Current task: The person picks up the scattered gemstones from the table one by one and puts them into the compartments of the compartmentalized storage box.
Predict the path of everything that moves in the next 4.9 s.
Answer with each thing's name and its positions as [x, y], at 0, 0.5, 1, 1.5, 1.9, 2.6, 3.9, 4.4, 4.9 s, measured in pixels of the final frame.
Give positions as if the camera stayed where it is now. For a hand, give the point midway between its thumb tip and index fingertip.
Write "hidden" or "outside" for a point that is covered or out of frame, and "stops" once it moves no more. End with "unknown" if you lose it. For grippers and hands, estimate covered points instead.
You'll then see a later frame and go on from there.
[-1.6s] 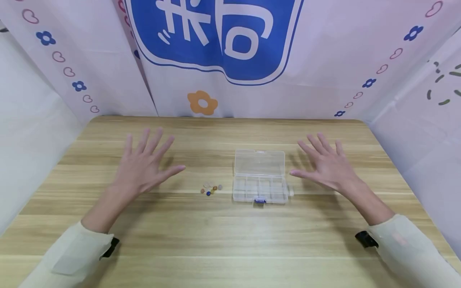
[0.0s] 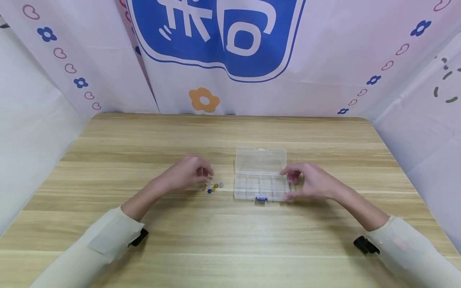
small whitish gemstone: [207, 183] [207, 183] [208, 182] [213, 179] [219, 176] [234, 175] [261, 173] [265, 174] [271, 174]
left hand: [205, 179] [204, 183] [203, 181] [207, 180] [213, 177] [227, 175] [254, 173] [259, 174] [264, 176]

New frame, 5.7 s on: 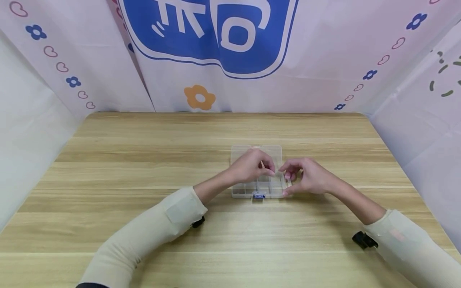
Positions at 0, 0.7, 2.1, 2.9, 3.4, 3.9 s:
left hand: [267, 175] [269, 174] [227, 177] [202, 177] [205, 181] [205, 180]

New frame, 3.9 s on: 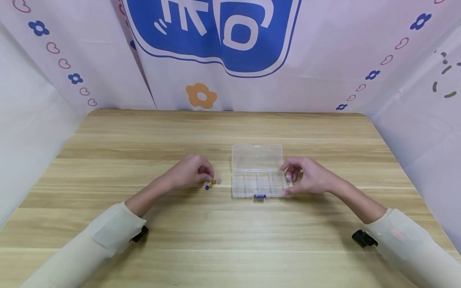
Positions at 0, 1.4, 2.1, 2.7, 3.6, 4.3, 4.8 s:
small clear gemstone: [212, 180] [220, 172] [226, 172] [233, 170] [245, 170] [258, 177] [264, 177]
left hand: [206, 179] [214, 174] [218, 174] [227, 171] [238, 173] [251, 179] [257, 178]

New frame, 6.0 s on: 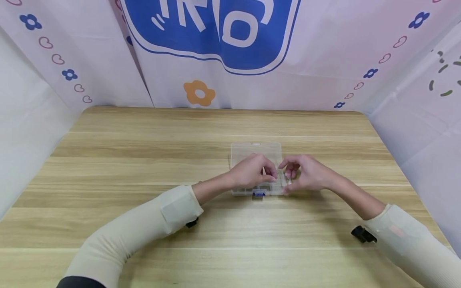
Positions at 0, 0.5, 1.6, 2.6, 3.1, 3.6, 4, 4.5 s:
pale gray gemstone: [217, 180] [217, 180] [217, 180] [217, 180] [218, 180] [219, 177] [219, 175] [222, 172]
left hand: [269, 181] [265, 179] [218, 176] [212, 182] [213, 180] [213, 178] [213, 177] [216, 174]

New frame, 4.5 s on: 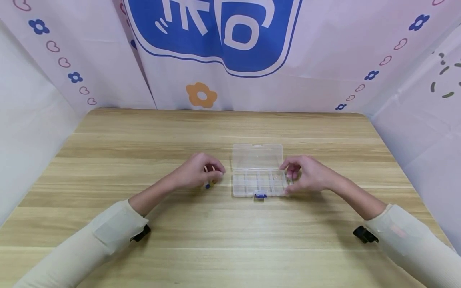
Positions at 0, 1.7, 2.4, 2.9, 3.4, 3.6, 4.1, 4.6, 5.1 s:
pale gray gemstone: [223, 173] [236, 171] [243, 172] [247, 170] [253, 170] [255, 170] [260, 172] [264, 172] [267, 177]
left hand: [217, 174] [229, 172] [236, 173] [240, 172] [246, 172] [248, 172] [253, 173] [257, 173] [258, 172]

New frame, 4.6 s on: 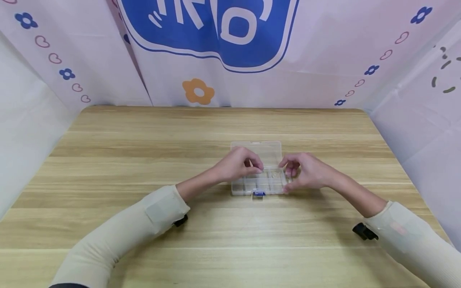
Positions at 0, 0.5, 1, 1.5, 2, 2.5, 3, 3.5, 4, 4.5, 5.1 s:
left hand: [255, 171] [256, 170] [241, 172] [221, 174] [200, 175] [193, 183] [193, 183] [193, 183] [193, 184] [192, 180] [197, 176]

